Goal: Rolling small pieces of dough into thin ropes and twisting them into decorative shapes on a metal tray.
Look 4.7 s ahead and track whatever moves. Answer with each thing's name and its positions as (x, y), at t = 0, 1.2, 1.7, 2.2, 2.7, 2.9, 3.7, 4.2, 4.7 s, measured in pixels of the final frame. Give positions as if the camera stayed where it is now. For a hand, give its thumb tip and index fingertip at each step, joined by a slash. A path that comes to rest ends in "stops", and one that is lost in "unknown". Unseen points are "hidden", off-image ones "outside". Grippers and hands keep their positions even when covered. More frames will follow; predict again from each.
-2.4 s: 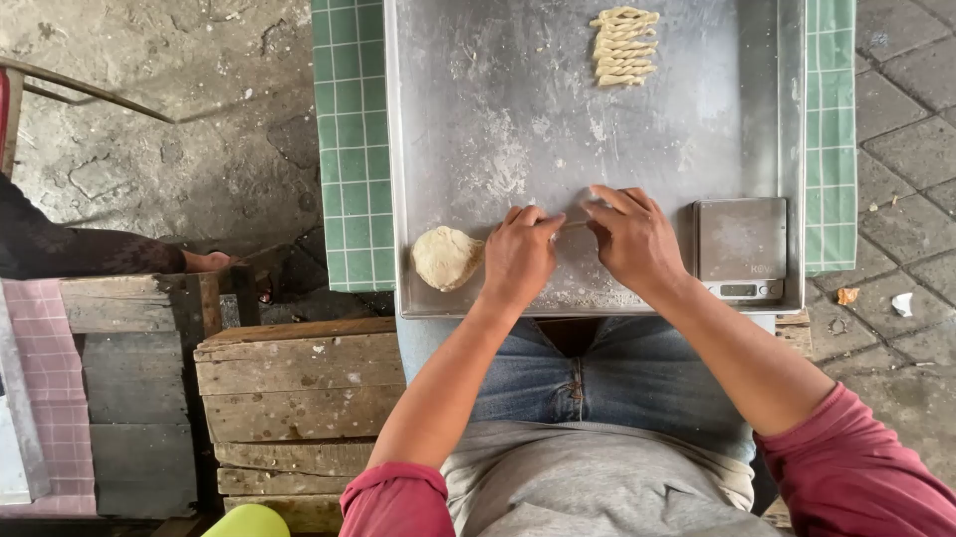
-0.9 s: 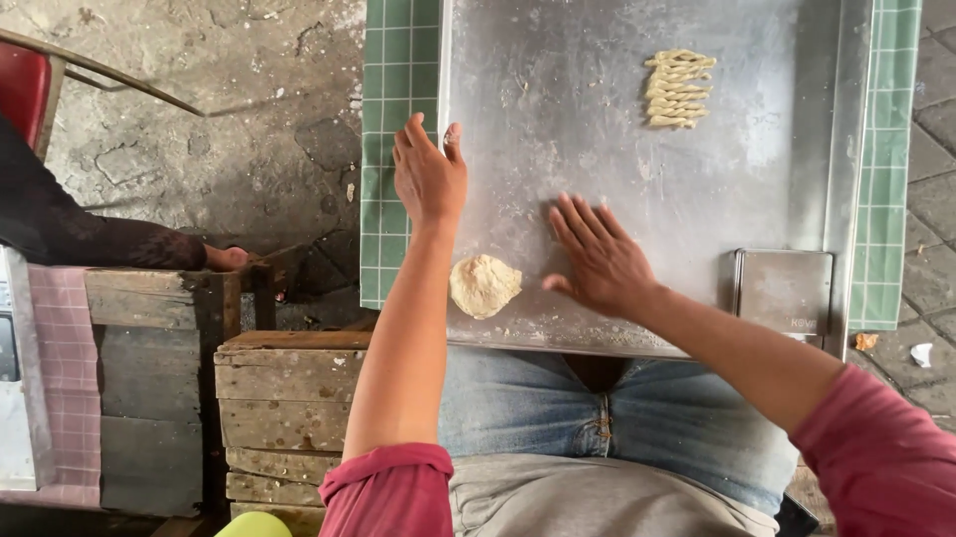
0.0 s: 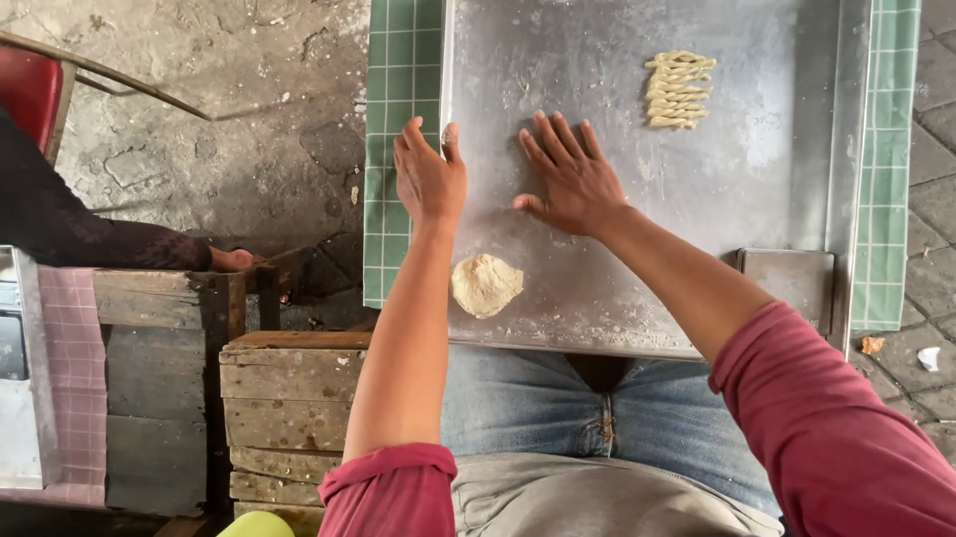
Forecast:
left hand: (452, 127)/(419, 124) (466, 127)/(437, 111) (579, 255)/(576, 196) (572, 246)/(574, 199) (570, 248)/(575, 204) (567, 241)/(574, 201) (577, 256)/(575, 207) (581, 254)/(573, 202) (588, 245)/(587, 191)
right hand: (507, 210)/(522, 134) (549, 122)/(548, 72) (597, 238)/(590, 187) (593, 241)/(591, 194) (594, 231)/(598, 189) (577, 229)/(579, 190) (593, 253)/(598, 206) (600, 248)/(605, 200) (599, 226)/(599, 183)

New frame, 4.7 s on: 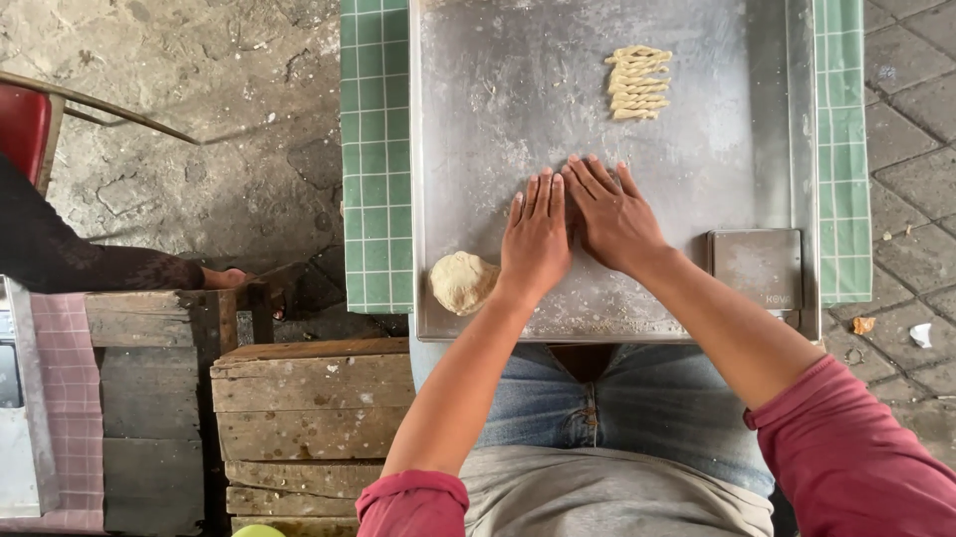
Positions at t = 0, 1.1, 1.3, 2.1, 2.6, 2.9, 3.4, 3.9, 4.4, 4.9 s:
thin dough rope: hidden hidden (598, 182) (570, 188) (576, 191) (585, 195) (587, 198) (590, 201) (592, 202) (574, 213)
left hand: (561, 232)/(556, 180) (562, 230)/(551, 178) (566, 236)/(551, 178) (563, 230)/(555, 172) (561, 229)/(556, 175) (562, 229)/(557, 181) (583, 249)/(577, 208) (584, 247)/(577, 202) (584, 243)/(568, 193) (566, 251)/(557, 209)
right hand: (571, 214)/(568, 172) (560, 231)/(548, 186) (570, 241)/(555, 192) (583, 217)/(580, 176) (595, 221)/(590, 177) (611, 228)/(607, 181) (595, 249)/(589, 207) (599, 242)/(602, 198) (612, 234)/(614, 188) (580, 257)/(582, 210)

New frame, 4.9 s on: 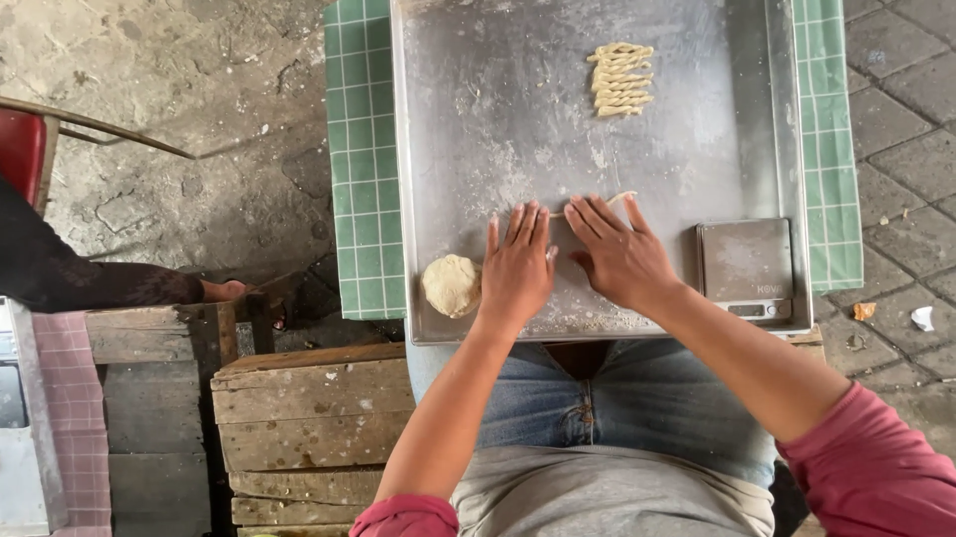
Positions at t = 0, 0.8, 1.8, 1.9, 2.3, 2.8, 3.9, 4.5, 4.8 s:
thin dough rope: (560, 215) (575, 216) (592, 264) (590, 265) (587, 265) (582, 273) (589, 274) (574, 281) (559, 288)
left hand: (555, 252)/(544, 211) (558, 254)/(547, 215) (540, 300)/(537, 274) (538, 292)/(534, 268) (539, 284)/(533, 286) (567, 306)/(571, 300) (574, 280)/(581, 265) (559, 271)/(567, 273) (534, 296)/(543, 295)
right hand: (569, 258)/(569, 211) (601, 251)/(605, 203) (647, 277)/(648, 245) (644, 269)/(643, 237) (637, 261)/(644, 260) (588, 293)/(588, 295) (594, 296)/(592, 290) (589, 300)/(590, 297) (583, 303)/(587, 298)

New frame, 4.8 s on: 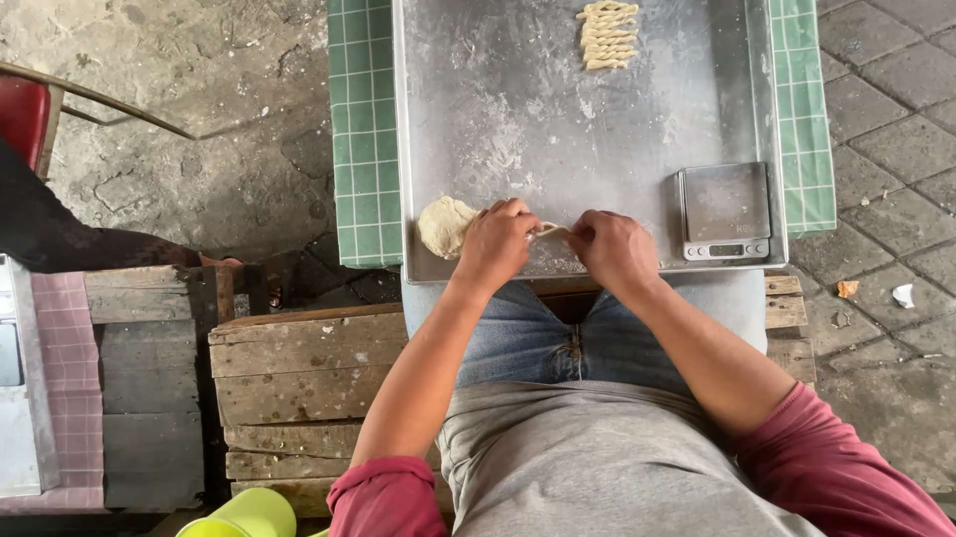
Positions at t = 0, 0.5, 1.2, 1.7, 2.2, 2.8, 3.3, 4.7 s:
thin dough rope: (550, 228) (547, 232) (547, 233) (563, 213) (564, 219) (559, 223) (559, 225) (561, 233)
left hand: (526, 237)/(534, 237) (527, 245)/(535, 232) (531, 244)/(535, 236) (544, 222)/(549, 219) (539, 228)/(547, 227) (544, 227)/(549, 214) (541, 242)/(544, 229) (539, 238)/(543, 232)
right hand: (573, 241)/(576, 238) (569, 236)/(569, 233) (572, 230)/(574, 233) (581, 206)/(592, 217) (582, 204)/(594, 210) (583, 226)/(582, 220) (584, 224)/(580, 214) (587, 225)/(588, 227)

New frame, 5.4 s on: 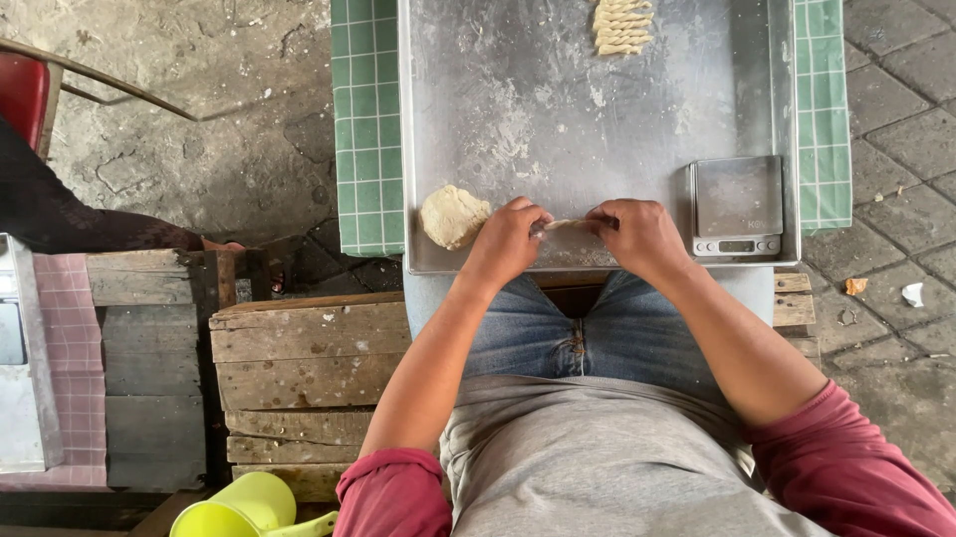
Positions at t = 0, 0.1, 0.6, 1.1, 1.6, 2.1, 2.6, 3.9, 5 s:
thin dough rope: (565, 224) (563, 220) (564, 223) (568, 217) (618, 69) (624, 59) stops
left hand: (543, 238)/(548, 226) (545, 242)/(549, 221) (547, 231)/(547, 225) (547, 226)/(548, 221) (595, 73)/(602, 64) (600, 62)/(608, 51) (596, 63)/(607, 60) (511, 204)/(486, 157) (476, 215)/(462, 195)
right hand: (589, 224)/(590, 223) (590, 224)/(592, 223) (597, 223)/(593, 231) (603, 213)/(600, 222) (643, 51)/(670, 88) (650, 41)/(656, 30) (652, 42)/(659, 49) (575, 255)/(571, 241) (540, 262)/(540, 244)

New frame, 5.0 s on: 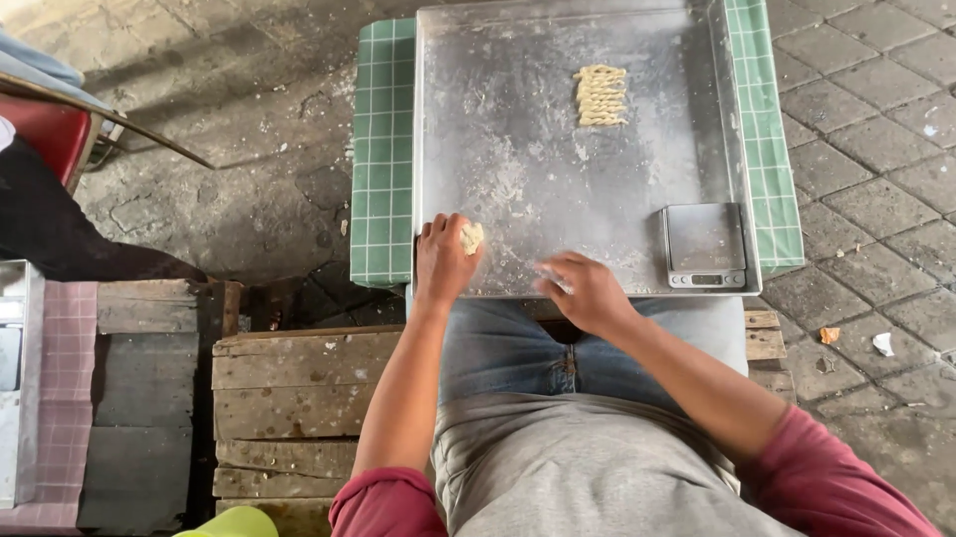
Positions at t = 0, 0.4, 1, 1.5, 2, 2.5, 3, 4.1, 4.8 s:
small dough lump: hidden hidden hidden hidden (561, 234) (547, 240) (482, 253) (565, 234) (558, 248)
left hand: (478, 248)/(467, 229) (472, 263)/(454, 191) (480, 260)/(469, 210) (510, 275)/(474, 207) (465, 217)/(437, 182) (485, 237)/(473, 215) (475, 231)/(473, 217) (560, 250)/(558, 221) (555, 246)/(559, 242)
right hand: (536, 284)/(536, 270) (477, 249)/(474, 232) (471, 250)/(478, 241) (486, 258)/(491, 251) (570, 229)/(566, 232) (551, 236)/(552, 236) (476, 258)/(477, 252) (570, 236)/(566, 227) (562, 231)/(555, 252)

